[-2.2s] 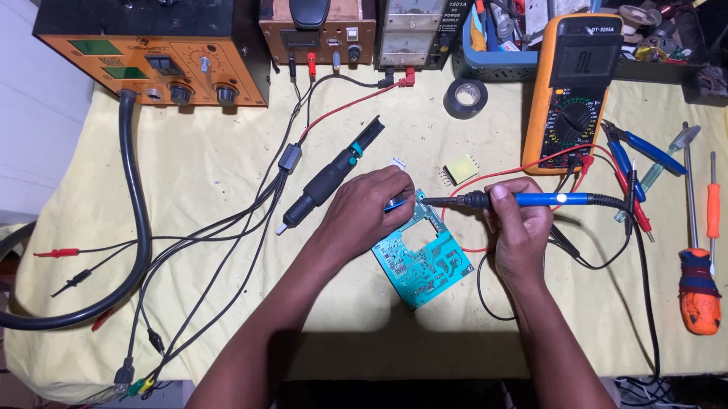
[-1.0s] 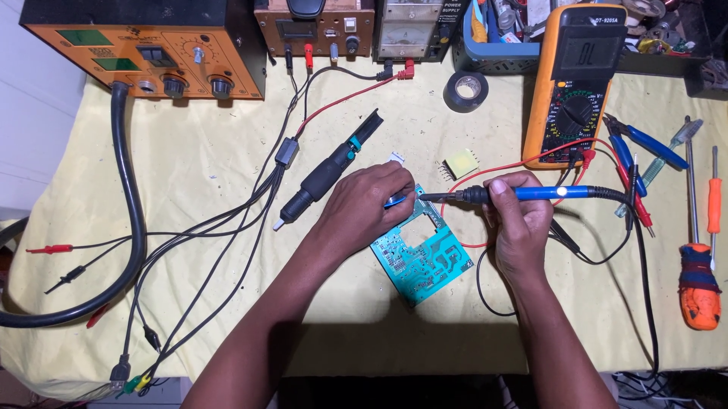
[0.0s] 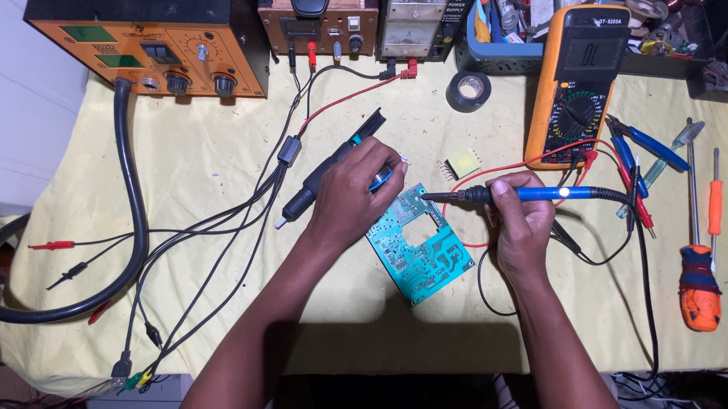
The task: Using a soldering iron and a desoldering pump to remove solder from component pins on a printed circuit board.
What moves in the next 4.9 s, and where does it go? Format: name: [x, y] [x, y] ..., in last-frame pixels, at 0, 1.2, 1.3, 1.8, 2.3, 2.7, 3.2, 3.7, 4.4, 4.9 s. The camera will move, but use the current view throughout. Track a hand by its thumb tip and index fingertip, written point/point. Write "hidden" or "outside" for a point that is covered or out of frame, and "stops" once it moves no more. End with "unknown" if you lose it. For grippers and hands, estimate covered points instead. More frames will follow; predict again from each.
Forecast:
blue solder wire spool: [381, 178] [331, 131] [323, 130] [321, 145] stops
left hand: [401, 166]/[398, 172] [347, 135]/[340, 101] [336, 139]/[336, 112] [375, 153]/[382, 144] [383, 197]/[387, 199] [380, 194]/[386, 204] [380, 195]/[385, 206] [386, 206]/[390, 200] stops

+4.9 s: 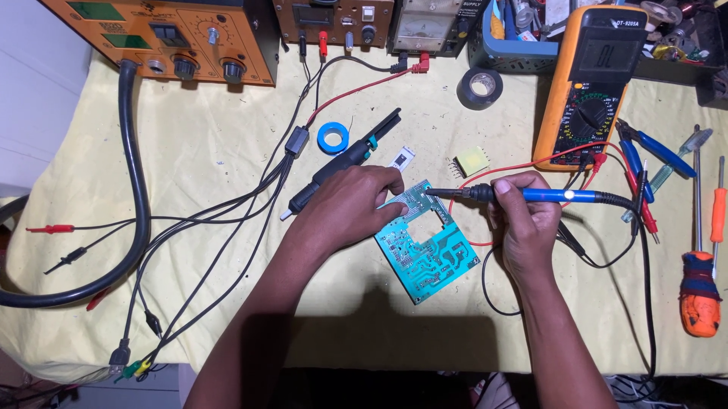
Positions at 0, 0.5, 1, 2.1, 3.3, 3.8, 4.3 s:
blue soldering iron: [529, 194] [528, 194] [528, 195] [530, 196] [528, 209] stops
right hand: [500, 178]/[497, 183] [500, 179]/[496, 184] [501, 179]/[496, 184] [504, 181]/[500, 185] [498, 192]/[501, 194] [495, 197]/[498, 197] [495, 198]/[497, 198]

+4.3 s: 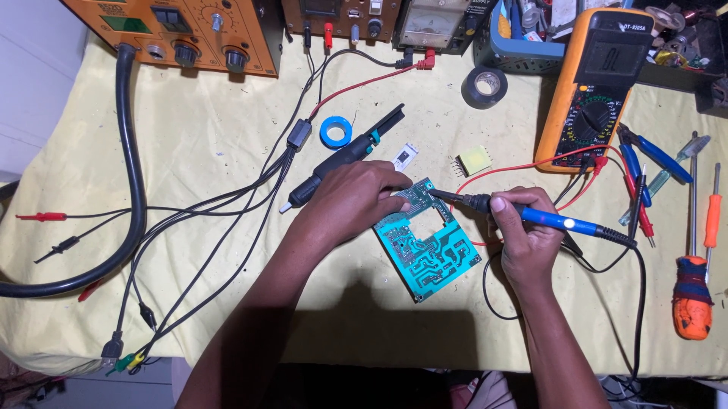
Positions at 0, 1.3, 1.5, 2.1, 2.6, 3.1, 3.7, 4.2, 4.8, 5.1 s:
right hand: [498, 197]/[500, 198] [500, 200]/[502, 200] [500, 200]/[502, 199] [497, 201]/[501, 200] [514, 199]/[512, 200] [507, 197]/[506, 196] stops

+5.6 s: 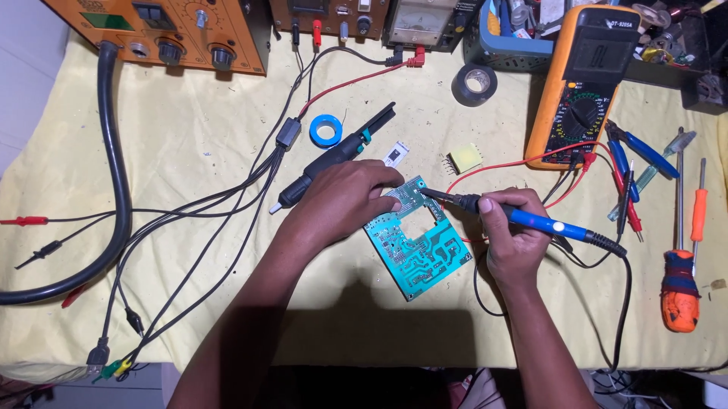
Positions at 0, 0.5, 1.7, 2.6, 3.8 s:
blue soldering iron: [520, 217] [517, 223] [527, 231] [528, 236] [518, 244]
left hand: [390, 201]/[403, 184] [392, 202]/[402, 185] [407, 199]/[413, 184] stops
right hand: [487, 195]/[492, 197] [486, 202]/[486, 199] [492, 209]/[501, 205] [499, 211]/[507, 212] [483, 221]/[493, 220]

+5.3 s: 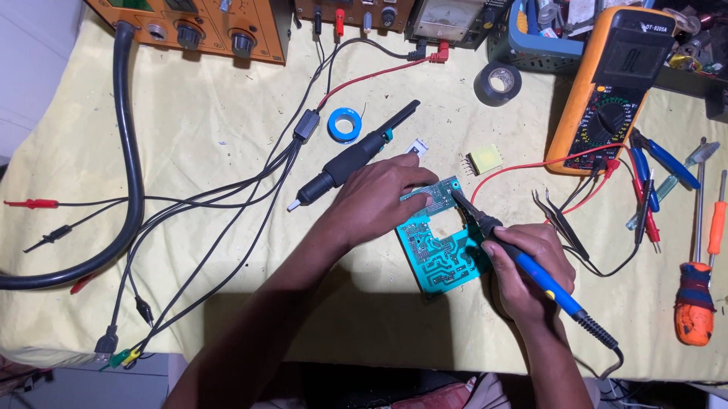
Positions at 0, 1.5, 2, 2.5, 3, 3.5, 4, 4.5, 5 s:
blue soldering iron: [523, 262] [569, 255] [575, 254] [596, 246] [571, 273] [569, 272] [572, 280] [570, 280] [572, 274]
green printed circuit board: [441, 236] [442, 237] [440, 238] [420, 217] stops
left hand: [425, 195]/[434, 188] [465, 279]/[436, 210] [418, 294]/[445, 252] [385, 233]/[432, 217] [435, 254]/[421, 183] [433, 255]/[416, 185] [430, 254]/[408, 181] stops
right hand: [487, 238]/[499, 229] [546, 235]/[575, 235] [550, 231]/[574, 228] [578, 240]/[582, 228] [545, 265]/[548, 254] [542, 265]/[547, 254] [537, 281]/[531, 260] [536, 278]/[532, 261] [534, 270]/[528, 254]

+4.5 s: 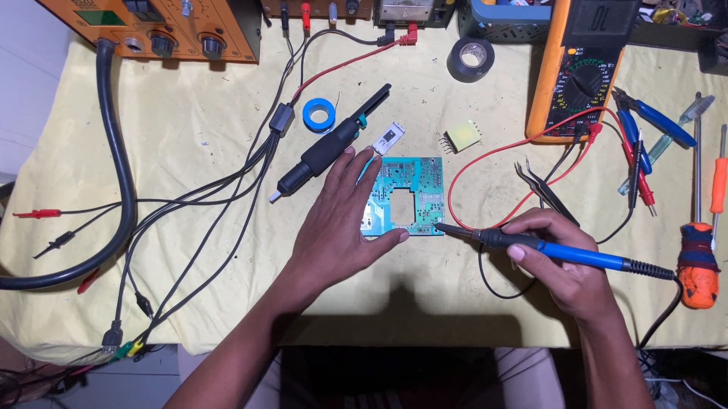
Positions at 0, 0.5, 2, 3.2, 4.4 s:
right hand: [515, 250]/[511, 234] [512, 242]/[505, 227] [507, 256]/[501, 235] stops

